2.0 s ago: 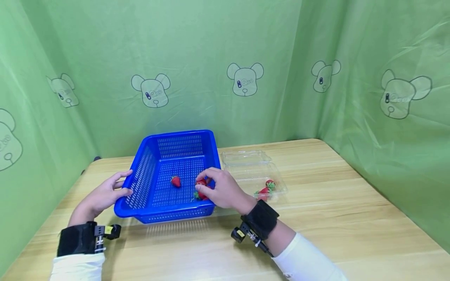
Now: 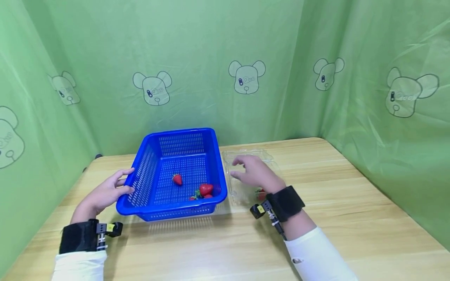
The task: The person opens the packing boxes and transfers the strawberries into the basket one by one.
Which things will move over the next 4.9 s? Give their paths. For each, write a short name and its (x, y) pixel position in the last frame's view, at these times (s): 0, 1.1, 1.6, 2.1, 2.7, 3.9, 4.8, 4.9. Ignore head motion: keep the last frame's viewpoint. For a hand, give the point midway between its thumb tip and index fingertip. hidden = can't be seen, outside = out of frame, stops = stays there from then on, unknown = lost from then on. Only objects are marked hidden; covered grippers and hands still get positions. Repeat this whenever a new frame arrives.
right hand: (242, 168) (265, 176) (268, 179) (268, 177) (266, 176) (262, 173) stops

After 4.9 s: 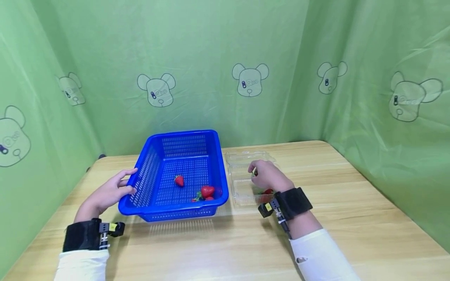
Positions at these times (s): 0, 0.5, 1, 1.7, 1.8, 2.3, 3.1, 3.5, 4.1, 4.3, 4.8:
red strawberry: (256, 173) (256, 172) (255, 172) (252, 172) (252, 172) (251, 172) (248, 172) (247, 172) (244, 172) (243, 173) (239, 172)
right hand: (263, 175) (262, 175) (260, 174) (258, 174) (257, 174) (256, 173) (252, 173) (251, 172) (248, 172) (246, 173) (242, 173)

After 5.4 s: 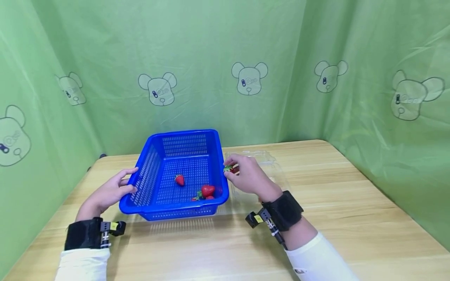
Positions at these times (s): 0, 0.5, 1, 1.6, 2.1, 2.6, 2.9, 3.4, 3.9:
red strawberry: (233, 169) (228, 168) (221, 173) (215, 177) (214, 181) hidden hidden hidden hidden
right hand: (235, 169) (230, 167) (225, 170) (223, 173) (229, 172) (231, 172) (245, 168) (259, 181) (270, 184)

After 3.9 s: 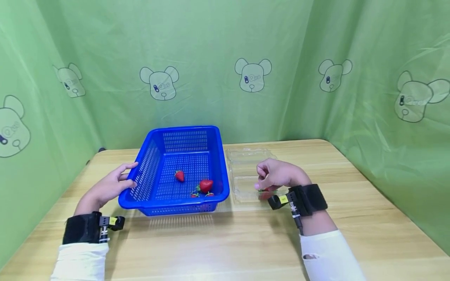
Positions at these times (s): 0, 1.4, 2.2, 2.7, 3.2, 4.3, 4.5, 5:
red strawberry: hidden hidden hidden (265, 181) (263, 172) (255, 167) (252, 167) (247, 166)
right hand: (272, 182) (274, 188) (278, 183) (275, 186) (273, 175) (262, 168) (260, 167) (255, 166)

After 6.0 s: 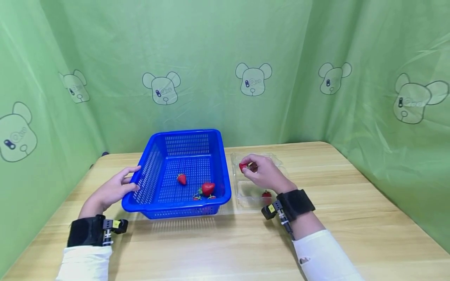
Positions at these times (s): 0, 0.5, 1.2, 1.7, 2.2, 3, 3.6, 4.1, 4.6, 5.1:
red strawberry: (244, 167) (238, 166) (233, 169) (229, 170) (225, 172) (216, 177) (207, 186) (198, 197) hidden hidden
right hand: (253, 168) (247, 168) (242, 171) (237, 172) (233, 174) (225, 179) (218, 185) (218, 185) (220, 187) (236, 173)

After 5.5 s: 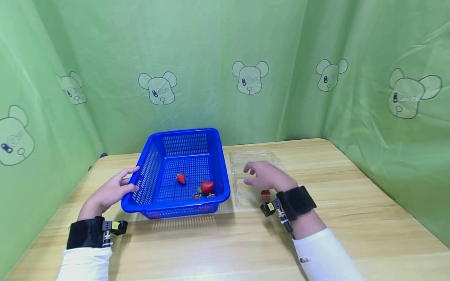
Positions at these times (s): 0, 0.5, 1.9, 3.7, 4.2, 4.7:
red strawberry: (265, 194) (265, 194) (263, 189) (255, 179) (251, 178) (249, 177)
right hand: (254, 176) (271, 187) (270, 185) (260, 176) (257, 174) (254, 174)

